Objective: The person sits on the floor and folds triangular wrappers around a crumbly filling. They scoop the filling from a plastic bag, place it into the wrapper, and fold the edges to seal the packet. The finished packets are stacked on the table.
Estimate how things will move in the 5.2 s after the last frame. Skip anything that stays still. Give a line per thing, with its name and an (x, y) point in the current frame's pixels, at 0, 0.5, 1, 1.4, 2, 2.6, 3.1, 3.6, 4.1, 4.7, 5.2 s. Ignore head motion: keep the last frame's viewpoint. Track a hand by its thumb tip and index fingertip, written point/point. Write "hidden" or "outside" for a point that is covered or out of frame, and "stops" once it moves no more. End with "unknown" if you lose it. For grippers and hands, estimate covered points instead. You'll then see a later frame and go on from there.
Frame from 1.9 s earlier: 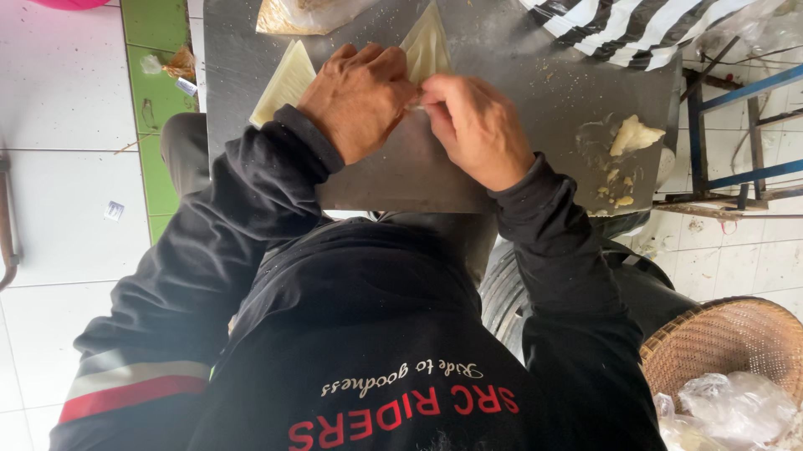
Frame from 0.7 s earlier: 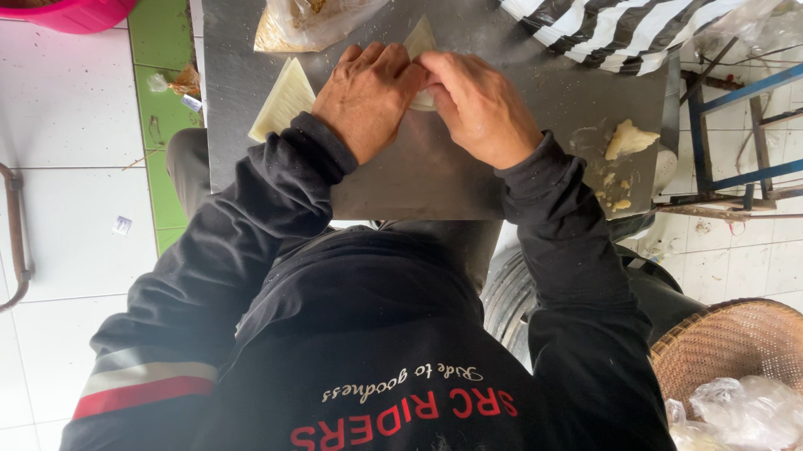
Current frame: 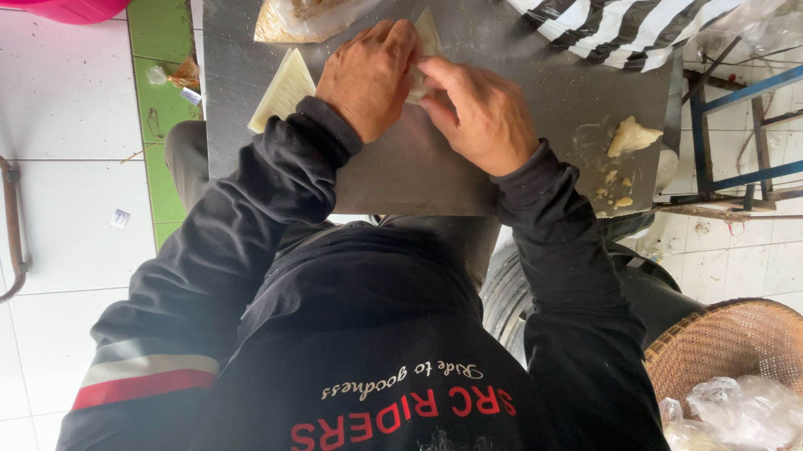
triangular pastry wrapper: (423, 58) (421, 60) (422, 58) (424, 56) (425, 52) (428, 49) (426, 49) (418, 40) (437, 17) outside hidden
left hand: (407, 70)/(406, 54) (402, 90)/(408, 67) (406, 78)/(404, 74) (407, 75)/(409, 74) (417, 80)/(412, 74) (413, 76)/(411, 68) (410, 73)/(410, 63) (399, 116)/(402, 92) (394, 117)/(399, 87) (391, 122)/(400, 94) (401, 126)/(412, 100)
right hand: (427, 99)/(427, 63) (430, 87)/(434, 55) (431, 86)/(433, 78) (433, 88)/(430, 77) (431, 87)/(429, 77) (434, 85)/(428, 73) (438, 104)/(434, 63) (442, 76)/(437, 13) (501, 7)/outside (445, 4)/outside outside

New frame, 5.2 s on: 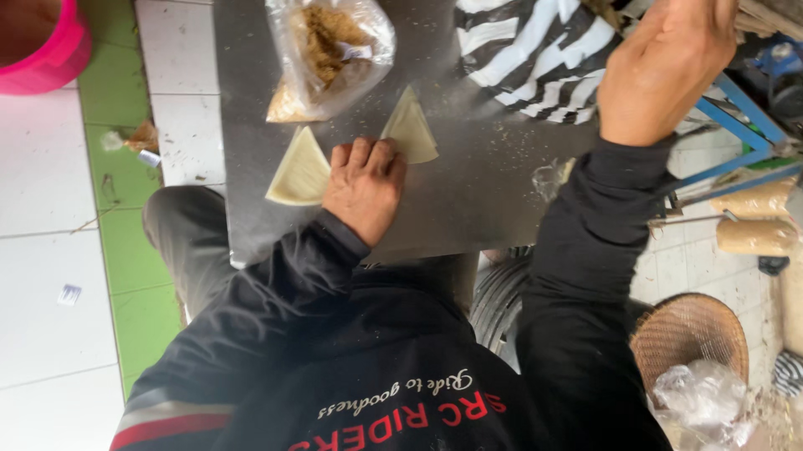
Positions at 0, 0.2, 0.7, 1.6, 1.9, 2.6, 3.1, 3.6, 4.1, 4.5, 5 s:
small plastic scoop: (356, 51) (356, 51) (338, 55) (358, 52) (427, 116) (422, 137) (415, 133) (429, 119) (354, 47) (332, 44) (405, 88)
clear plastic bag of crumbly filling: (329, 55) (329, 55) (319, 43) (341, 56) (326, 76) stops
left hand: (394, 178)/(401, 155) (390, 176)/(393, 145) (342, 84)/(316, 65) (339, 91)/(319, 44) (395, 166)/(399, 146) (387, 176)/(399, 147) (392, 171)/(405, 148) (391, 174)/(404, 153) stops
right hand: outside (503, 40)/(502, 11) (349, 60)/(347, 43) (367, 55)/(365, 42) (434, 117)/(437, 108) (440, 146)/(428, 130) (438, 146)/(424, 128) (444, 119)/(438, 109) (367, 37)/(367, 38) (344, 41)/(342, 37) (420, 95)/(420, 86)

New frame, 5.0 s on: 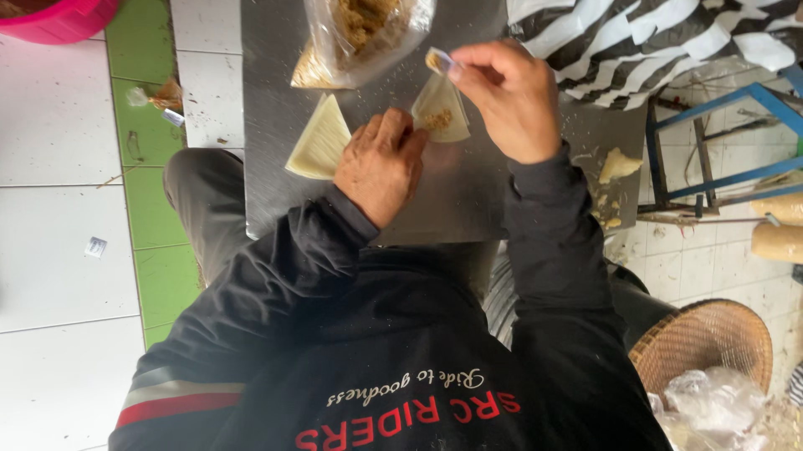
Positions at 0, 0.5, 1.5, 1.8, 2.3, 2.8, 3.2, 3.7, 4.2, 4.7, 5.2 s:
small plastic scoop: (440, 61) (453, 111) (379, 0) (386, 3) hidden hidden hidden hidden hidden hidden hidden
left hand: (414, 155)/(424, 135) (410, 153)/(423, 130) (419, 151)/(424, 117) (414, 138)/(408, 134) (412, 136)/(406, 130) (419, 130)/(418, 123) (425, 130)/(433, 103) (428, 128)/(439, 99) (423, 136)/(447, 96) (426, 132)/(456, 98) (427, 131)/(433, 122)
right hand: (455, 71)/(457, 61) (477, 126)/(467, 107) (399, 13)/outside (415, 19)/outside (467, 142)/(488, 113) (464, 138)/(489, 100) (450, 143)/(467, 101) (449, 142)/(474, 97) (445, 142)/(465, 89) (442, 144)/(481, 79) (449, 129)/(472, 67)

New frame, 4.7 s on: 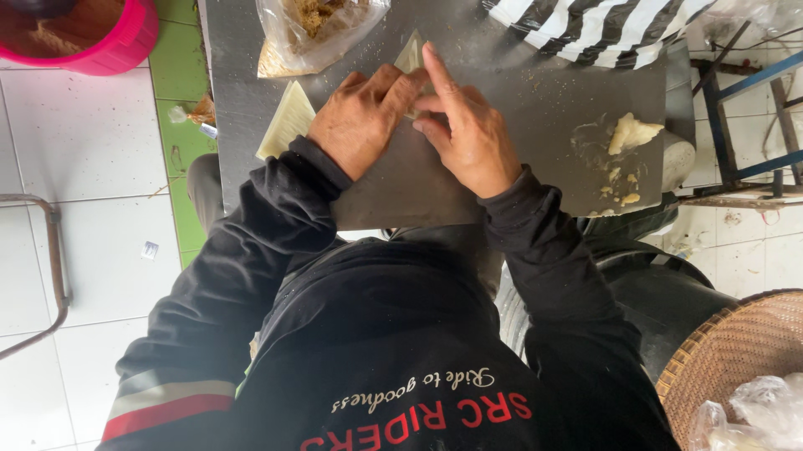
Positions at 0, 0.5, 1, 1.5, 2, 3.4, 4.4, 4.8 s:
triangular pastry wrapper: (413, 73) (411, 79) (414, 101) (417, 95) (415, 92) (418, 78) stops
left hand: (396, 110)/(417, 70) (400, 110)/(401, 99) (400, 100)/(406, 91) (396, 94)/(402, 86) (393, 90)/(402, 83) (397, 100)/(406, 92) (403, 97)/(413, 86) (397, 93)/(413, 77)
right hand: (417, 122)/(434, 44) (423, 105)/(422, 33) (424, 111)/(410, 39) (421, 105)/(422, 21) (438, 91)/(418, 40) (436, 120)/(447, 83) (432, 107)/(434, 53) (441, 85)/(433, 41)

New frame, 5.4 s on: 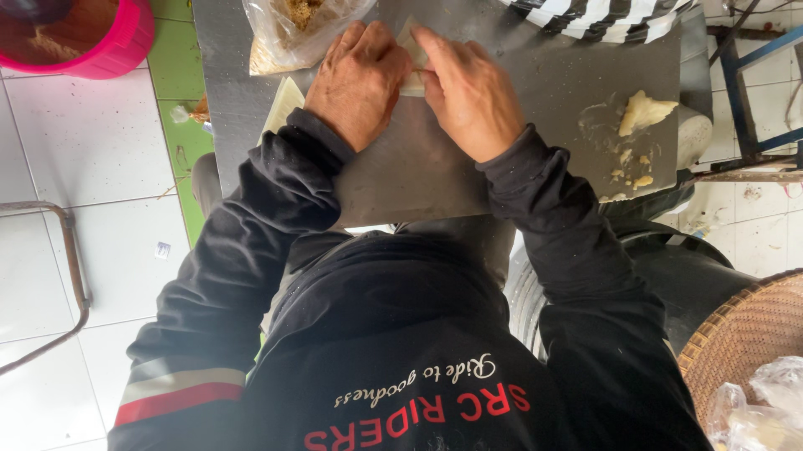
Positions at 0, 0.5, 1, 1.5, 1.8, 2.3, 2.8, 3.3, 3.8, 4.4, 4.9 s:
triangular pastry wrapper: (412, 65) (411, 57) (411, 60) (412, 57) (409, 57) (412, 56) (413, 56) (411, 53) (409, 55) (408, 49) (409, 23)
thin triangular pastry wrapper: hidden hidden hidden hidden hidden hidden hidden hidden hidden (405, 85) (408, 62)
left hand: (394, 78)/(401, 68) (400, 80)/(395, 72) (393, 80)/(395, 77) (396, 75)/(396, 69) (400, 85)/(398, 80) (407, 80)/(402, 74) (402, 71)/(400, 60) (400, 63)/(399, 56) (386, 101)/(396, 80) (406, 160)/(412, 122) (411, 148)/(408, 101)
right hand: (431, 74)/(421, 28) (418, 91)/(419, 77) (425, 74)/(426, 69) (423, 78)/(423, 76) (425, 78)/(426, 75) (428, 77)/(427, 72) (426, 73)/(421, 68) (428, 73)/(420, 61) (428, 64)/(418, 54) (434, 71)/(427, 30) (447, 24)/outside

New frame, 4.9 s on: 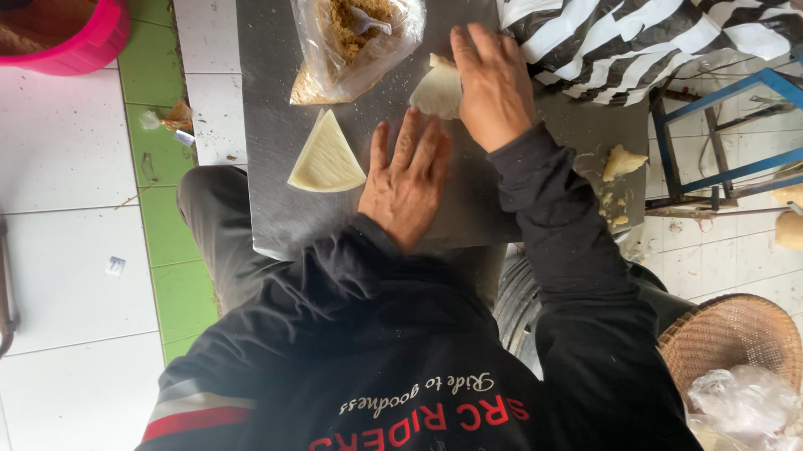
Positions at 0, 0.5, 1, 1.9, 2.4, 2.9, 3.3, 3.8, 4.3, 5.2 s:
left hand: (437, 172)/(440, 130) (449, 177)/(444, 139) (454, 186)/(449, 143) (422, 243)/(447, 221) (278, 342)/(322, 325) (252, 353)/(319, 319) (243, 339)/(287, 313) (282, 257)/(261, 225) (251, 235)/(237, 215) (322, 11)/outside
right hand: (474, 68)/(462, 28) (456, 79)/(460, 69) (468, 56)/(467, 49) (656, 91)/(675, 73) (493, 181)/(505, 187) (496, 186)/(503, 190) (494, 182)/(503, 176) (488, 178)/(514, 191) (487, 183)/(494, 185) (462, 99)/(468, 74)

